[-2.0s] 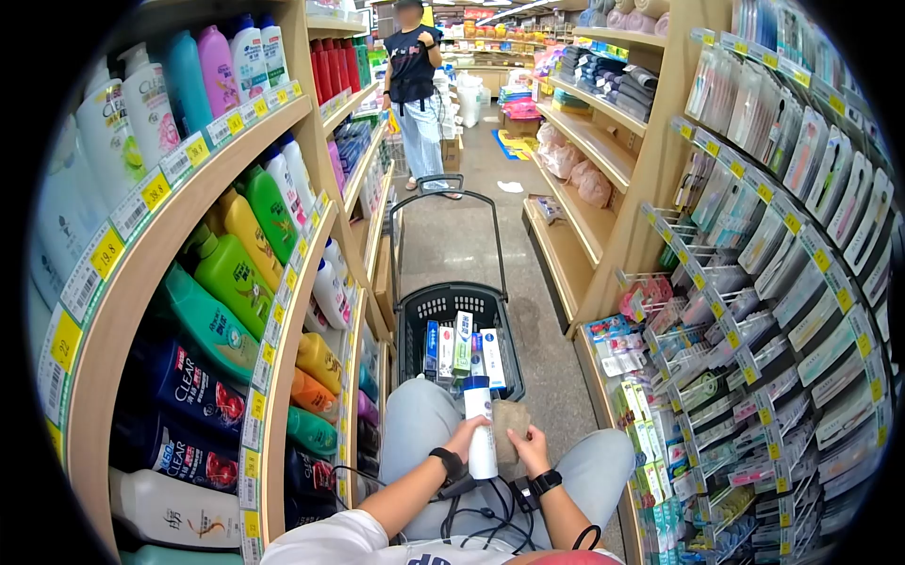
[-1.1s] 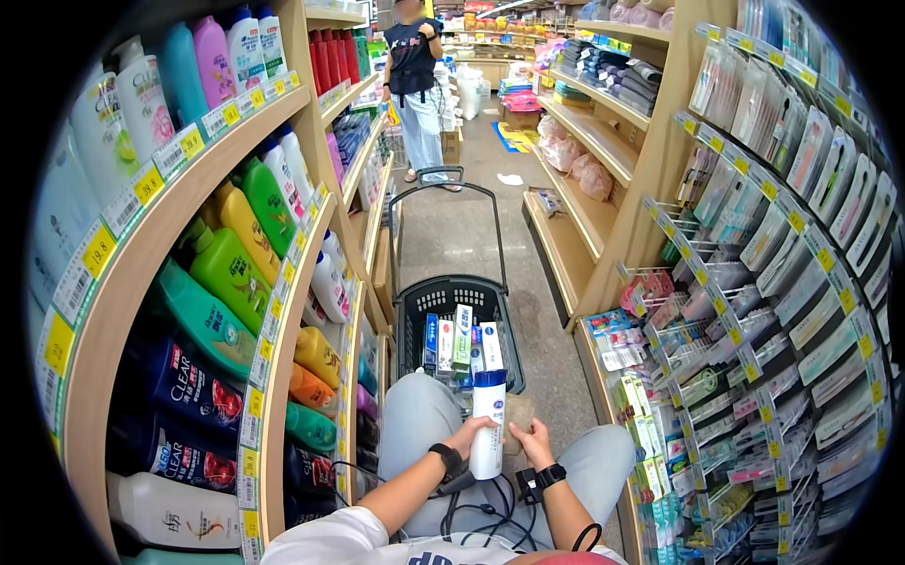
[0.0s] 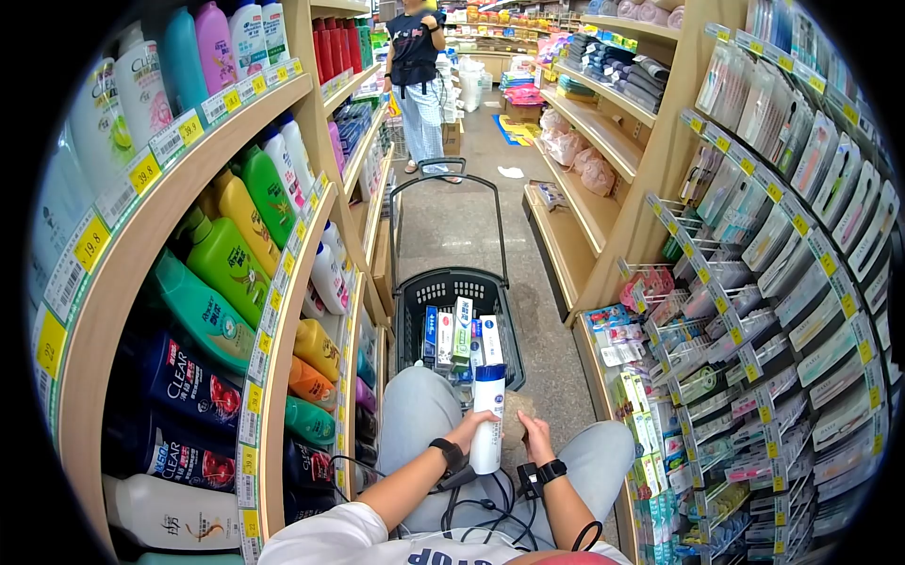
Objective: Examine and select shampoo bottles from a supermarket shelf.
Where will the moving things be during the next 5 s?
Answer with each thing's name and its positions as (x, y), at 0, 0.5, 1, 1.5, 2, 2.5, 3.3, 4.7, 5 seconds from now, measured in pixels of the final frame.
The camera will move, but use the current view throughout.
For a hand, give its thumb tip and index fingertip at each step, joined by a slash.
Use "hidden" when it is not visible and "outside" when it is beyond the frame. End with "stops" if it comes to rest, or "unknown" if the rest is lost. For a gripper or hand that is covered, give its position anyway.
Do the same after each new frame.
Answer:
brown cleaning cloth: (516, 421) (518, 419) (515, 419) (513, 413) (514, 417) (518, 423) (505, 439) (529, 408) (530, 412)
left hand: (495, 417)/(500, 414) (495, 416)/(497, 414) (494, 417)/(498, 415) (481, 396)/(492, 406) (484, 396)/(497, 408) (498, 407)/(507, 415) (488, 406)/(498, 413) (491, 397)/(505, 405) (496, 398)/(508, 403)
right hand: (521, 414)/(514, 415) (540, 407)/(533, 409) (527, 414)/(523, 419) (508, 425)/(508, 418) (510, 425)/(512, 416) (515, 424)/(514, 413) (505, 450)/(500, 433) (525, 414)/(519, 407) (523, 410)/(518, 405)

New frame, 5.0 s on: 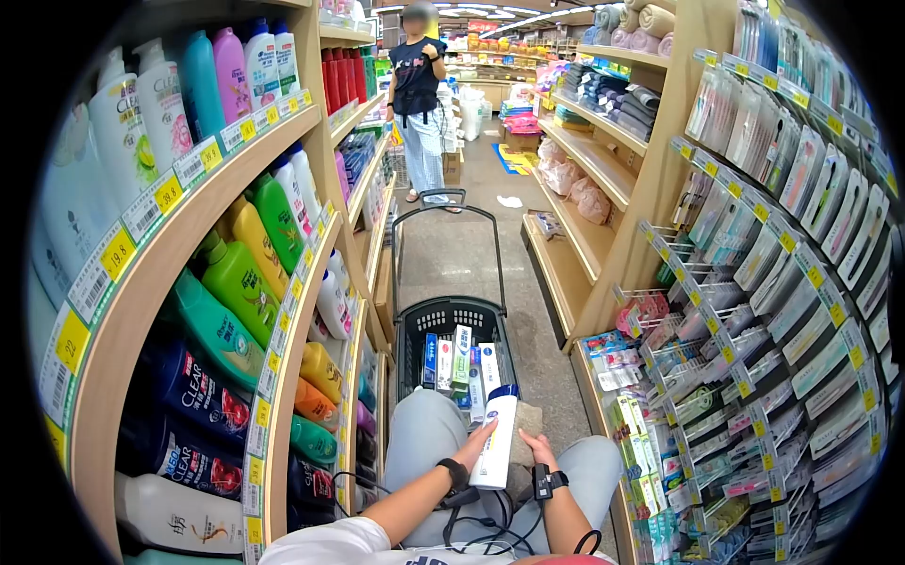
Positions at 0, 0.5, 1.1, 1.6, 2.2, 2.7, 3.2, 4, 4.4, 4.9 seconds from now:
left hand: (493, 420)/(505, 425) (493, 424)/(508, 431) (502, 437)/(506, 435) (501, 439)/(504, 435) (496, 437)/(499, 434) (480, 420)/(493, 424) (467, 411)/(495, 415) (485, 420)/(490, 418) (479, 416)/(488, 419) (495, 430)/(497, 426)
right hand: (519, 432)/(515, 427) (514, 436)/(508, 434) (521, 428)/(518, 425) (522, 429)/(520, 425) (515, 439)/(514, 434) (510, 444)/(509, 439) (509, 445)/(508, 436) (505, 450)/(507, 434) (509, 447)/(509, 432) (512, 442)/(515, 428)

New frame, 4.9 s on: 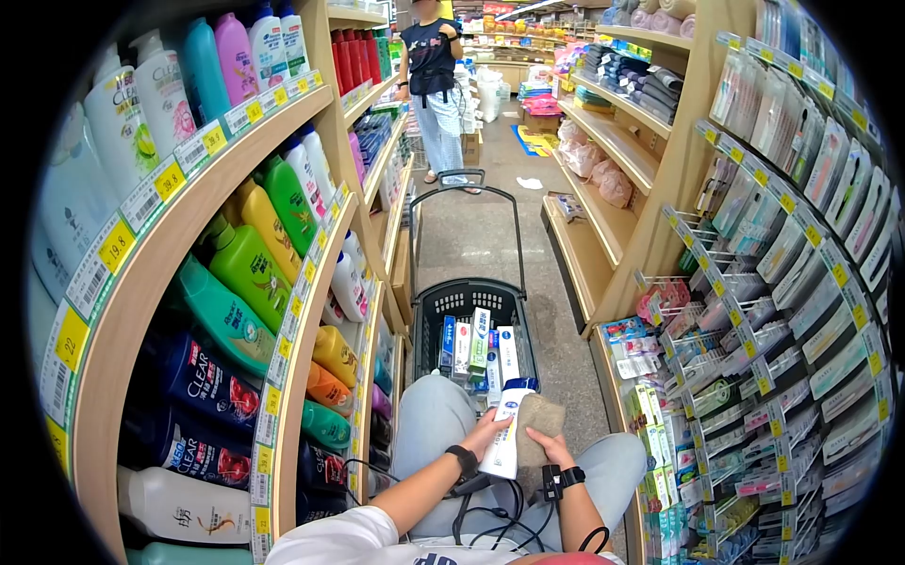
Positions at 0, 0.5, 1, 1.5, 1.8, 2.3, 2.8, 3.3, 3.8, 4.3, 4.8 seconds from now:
white shampoo bottle with blue cap: (508, 428) (508, 427) (507, 425) (507, 426) (509, 425) (516, 436) (509, 433) (504, 427) (490, 411) stops
brown cleaning cloth: (539, 427) (538, 432) (541, 427) (542, 429) (542, 428) (559, 418) (539, 422) (533, 425) (526, 445) (519, 461) (540, 449)
left hand: (512, 417)/(514, 413) (512, 416)/(512, 410) (509, 415)/(509, 409) (508, 416)/(508, 409) (509, 422)/(510, 409) (520, 434)/(522, 420) (516, 428)/(516, 413) (508, 421)/(507, 412) (495, 411)/(492, 404) (488, 405)/(486, 398) (486, 401)/(492, 398)
right hand: (528, 431)/(532, 416) (526, 433)/(529, 424) (532, 429)/(532, 417) (529, 430)/(533, 418) (530, 429)/(532, 419) (548, 419)/(556, 412) (529, 431)/(534, 419) (524, 438)/(526, 422) (528, 465)/(518, 442) (522, 460)/(515, 442) (553, 424)/(547, 421)

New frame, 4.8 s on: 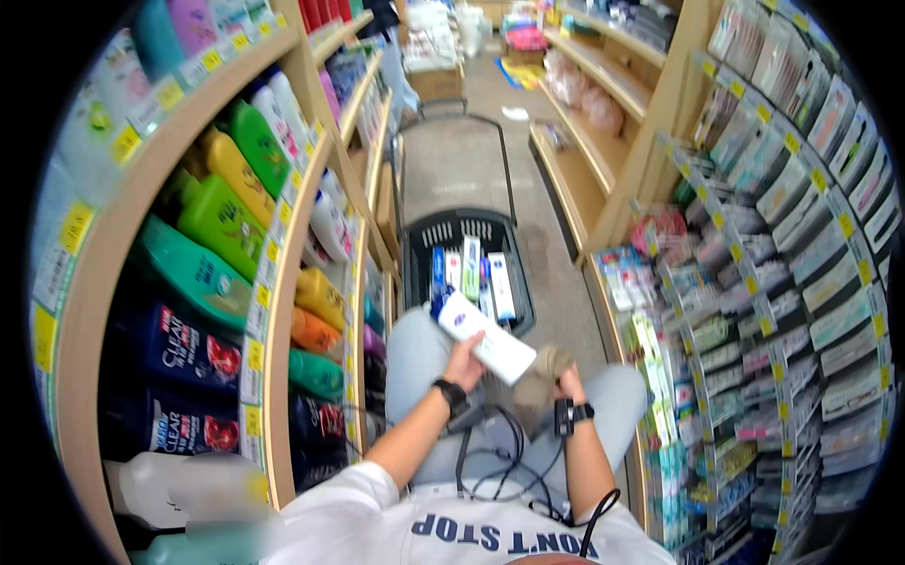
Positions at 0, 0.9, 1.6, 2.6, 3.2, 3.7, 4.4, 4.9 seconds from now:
white shampoo bottle with blue cap: (482, 336) (515, 366) (513, 359) (544, 365) (555, 367) (565, 378) (550, 368) (413, 479)
brown cleaning cloth: (539, 383) (549, 362) (545, 341) (574, 352) (548, 342) (562, 350) (536, 340) (539, 345)
left hand: (480, 333)/(487, 329) (503, 345)/(528, 351) (516, 350)/(520, 348) (531, 377)/(527, 375) (538, 387)/(537, 368) (536, 400)/(527, 348) (538, 417)/(529, 369) (475, 512)/(457, 463)
right hand: (552, 355)/(545, 352) (544, 362)/(548, 349) (534, 342)/(528, 338) (556, 339)/(546, 345) (589, 344)/(563, 340) (602, 360)/(583, 345) (565, 342)/(546, 333) (528, 335)/(519, 325)

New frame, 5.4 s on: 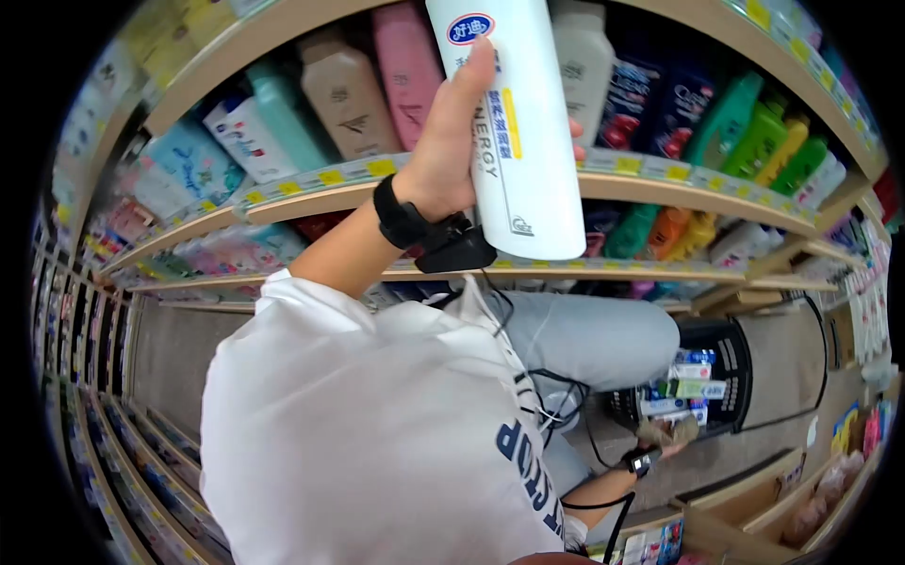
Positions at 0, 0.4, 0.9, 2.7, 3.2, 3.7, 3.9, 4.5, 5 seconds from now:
white shampoo bottle with blue cap: (512, 113) (376, 106) (163, 165) (205, 157) (228, 143) (227, 143) hidden hidden hidden
brown cleaning cloth: (667, 431) (666, 438) (663, 437) (667, 439) (669, 443) (670, 439) (666, 443) (684, 458) (676, 435)
left hand: (491, 57)/(555, 87) (348, 96)/(420, 77) (148, 153)/(151, 156) (179, 161)/(192, 168) (220, 129)/(198, 139) (243, 140)/(204, 146) (284, 126)/(245, 114) (710, 366)/(709, 359) (720, 342)/(715, 345)
right hand: (691, 428)/(687, 415) (687, 428)/(690, 420) (683, 425)/(689, 419) (685, 447)/(687, 436) (685, 443)/(691, 436) (688, 441)/(693, 431) (687, 450)/(689, 438) (692, 458)/(689, 458) (674, 440)/(676, 447)

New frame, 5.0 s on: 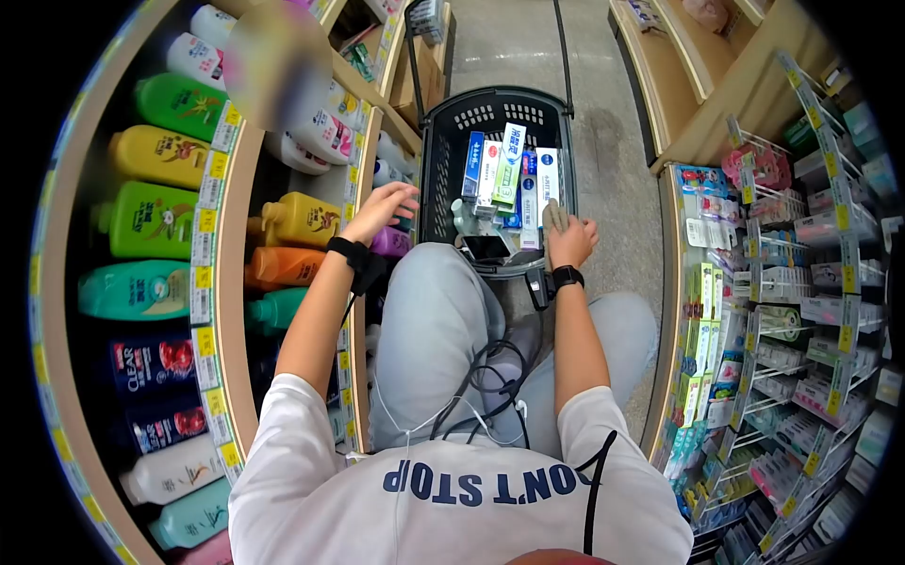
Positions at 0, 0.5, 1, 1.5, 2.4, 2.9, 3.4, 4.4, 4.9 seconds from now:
brown cleaning cloth: (554, 222) (546, 228) (546, 230) (545, 229) (559, 236) (544, 357) (544, 358) (556, 328) (564, 327)
pale green pump bottle: (464, 219) (460, 214) hidden hidden (413, 242) (486, 359) (502, 337) (518, 326) (520, 319)
left hand: (413, 196)/(421, 197) (461, 205)/(458, 209) (475, 209)/(465, 205) (471, 214)/(471, 212) (377, 235)/(382, 220) (457, 301)/(465, 298) (494, 337)/(503, 313) (494, 307)/(534, 312) (474, 310)/(508, 296)
right hand: (559, 227)/(571, 220) (546, 231)/(558, 225) (552, 238)/(559, 226) (550, 237)/(560, 225) (569, 226)/(562, 221) (547, 352)/(527, 334) (528, 354)/(533, 330) (543, 321)/(543, 304) (555, 312)/(525, 299)

